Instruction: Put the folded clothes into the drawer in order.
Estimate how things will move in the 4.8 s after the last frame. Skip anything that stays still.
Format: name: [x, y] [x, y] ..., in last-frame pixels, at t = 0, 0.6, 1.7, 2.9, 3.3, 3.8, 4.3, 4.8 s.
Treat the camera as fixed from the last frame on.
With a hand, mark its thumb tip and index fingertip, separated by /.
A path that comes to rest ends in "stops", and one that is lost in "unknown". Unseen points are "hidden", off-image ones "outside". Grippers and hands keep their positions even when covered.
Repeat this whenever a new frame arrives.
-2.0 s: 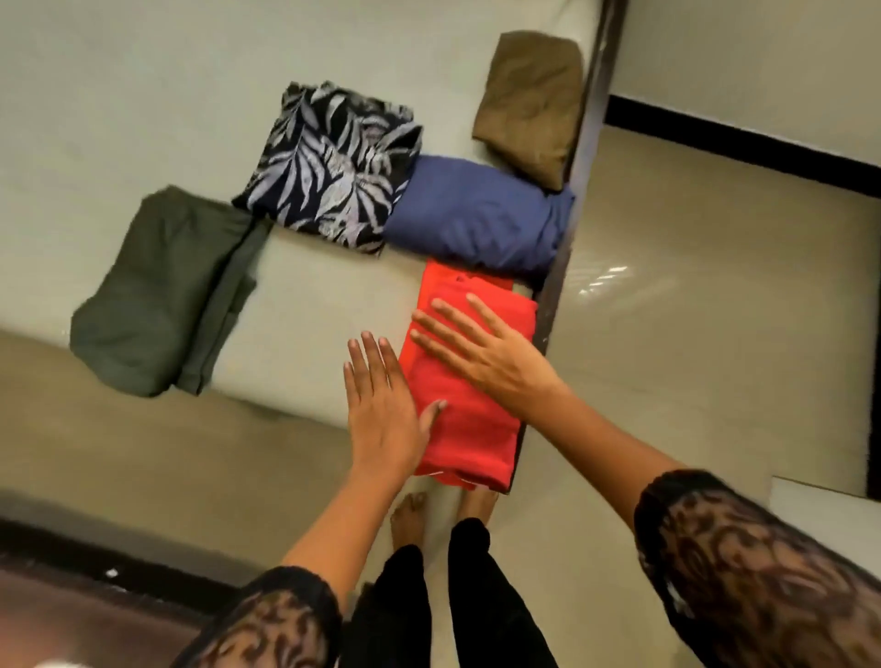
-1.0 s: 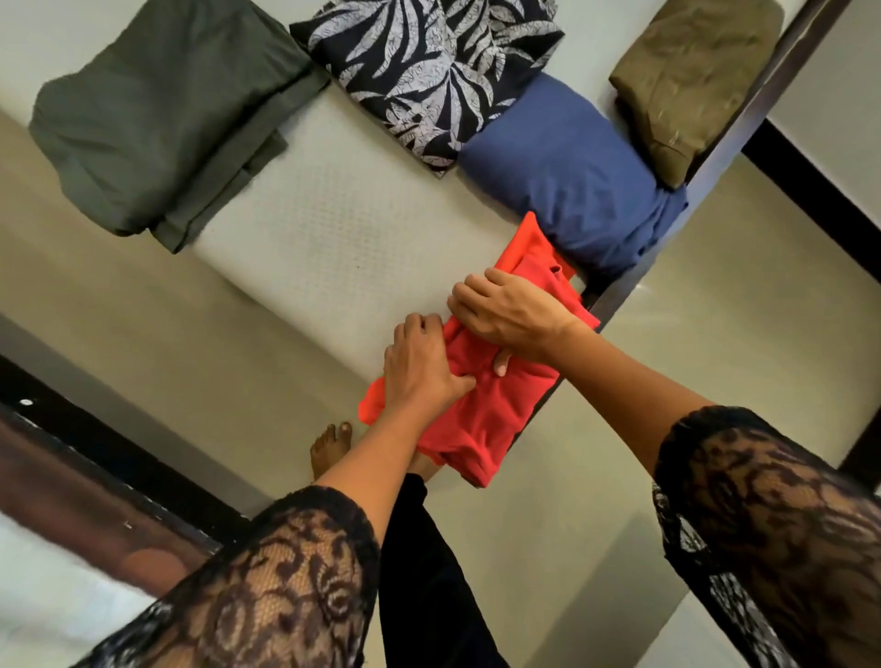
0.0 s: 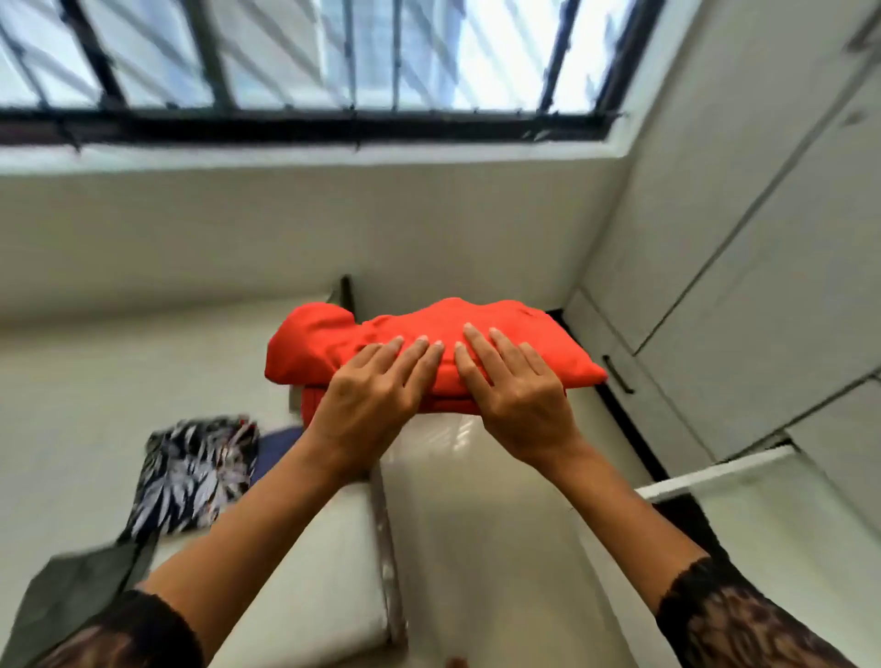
folded red garment: [440, 351] outside outside outside outside outside outside outside
left hand: [404, 379]/[427, 344] outside outside outside outside outside outside outside
right hand: [483, 361]/[461, 342] outside outside outside outside outside outside outside

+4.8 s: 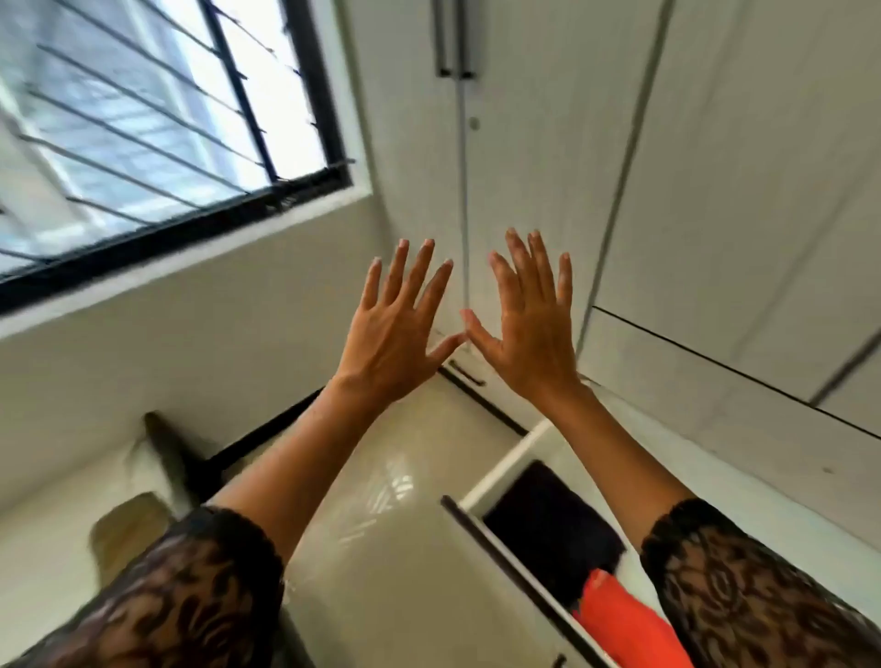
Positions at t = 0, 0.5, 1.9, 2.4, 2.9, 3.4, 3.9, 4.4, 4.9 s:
folded blue shorts: hidden outside [172, 643] [147, 654] [100, 638] [58, 543] [333, 446] [826, 535] outside
left hand: [470, 331]/[444, 257] outside [126, 666]/[104, 633] [89, 659]/[90, 654] outside/[45, 654] [13, 582]/[6, 543] [283, 448]/[300, 419] [760, 496]/[818, 483] [874, 569]/outside
right hand: [460, 304]/[490, 249] outside [139, 661]/[111, 611] [141, 627]/[128, 622] [106, 615]/[105, 625] [99, 526]/[81, 519] [389, 433]/[368, 415] outside outside

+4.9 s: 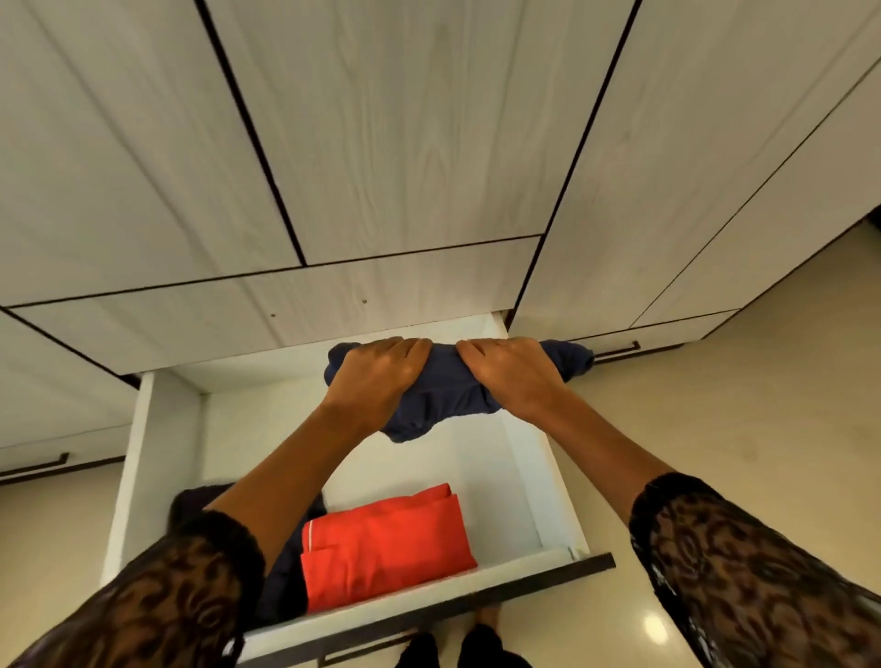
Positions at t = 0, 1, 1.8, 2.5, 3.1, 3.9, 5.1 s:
folded blue shorts: [447, 381] [446, 442] [439, 424] [436, 371] stops
left hand: [394, 398]/[410, 362] [419, 469]/[425, 457] [426, 468]/[431, 422] [429, 412]/[437, 363] [400, 408]/[376, 363] unknown
right hand: [483, 391]/[477, 361] [475, 461]/[456, 446] [445, 453]/[442, 425] [443, 401]/[441, 374] [390, 400]/[390, 372] unknown

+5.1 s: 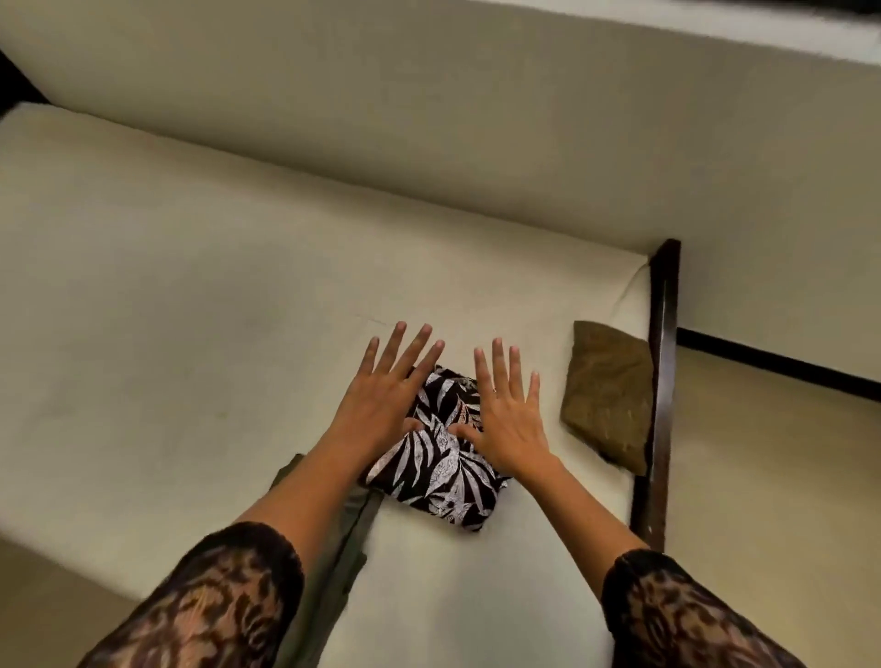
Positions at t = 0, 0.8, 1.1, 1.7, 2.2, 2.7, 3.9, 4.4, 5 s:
black and white leaf-print garment: [440, 452] [443, 451] [444, 456] outside hidden hidden outside outside outside
left hand: [422, 428]/[438, 338] [421, 402]/[436, 379] [422, 409]/[433, 403] outside unknown
right hand: [445, 422]/[485, 345] [457, 423]/[464, 387] [478, 427]/[470, 416] outside unknown

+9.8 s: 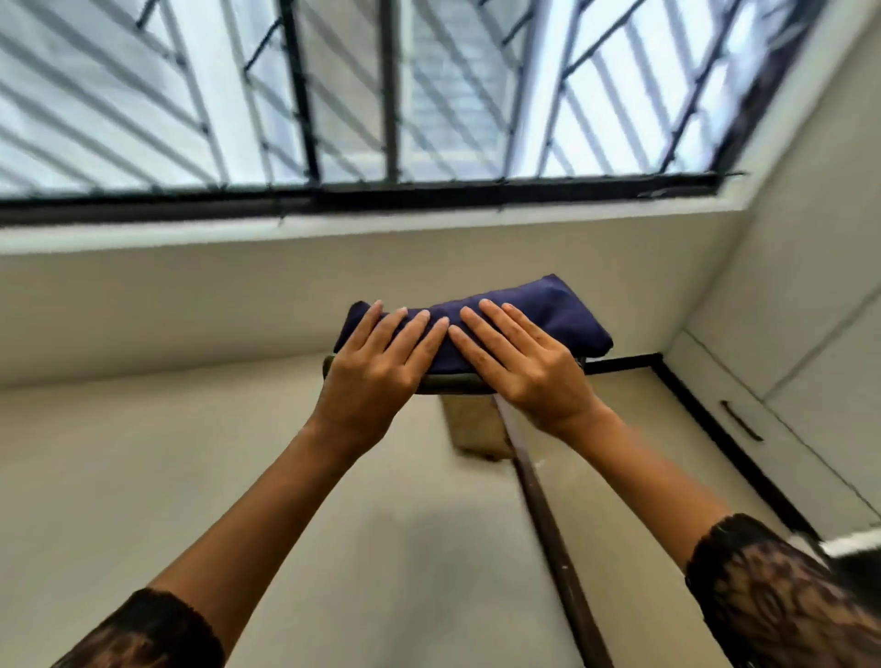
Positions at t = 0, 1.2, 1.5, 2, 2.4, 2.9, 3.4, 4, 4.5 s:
folded dark green and navy clothes bundle: [468, 337] outside outside outside outside outside outside outside outside
left hand: [395, 352]/[428, 316] outside outside outside outside outside outside outside outside

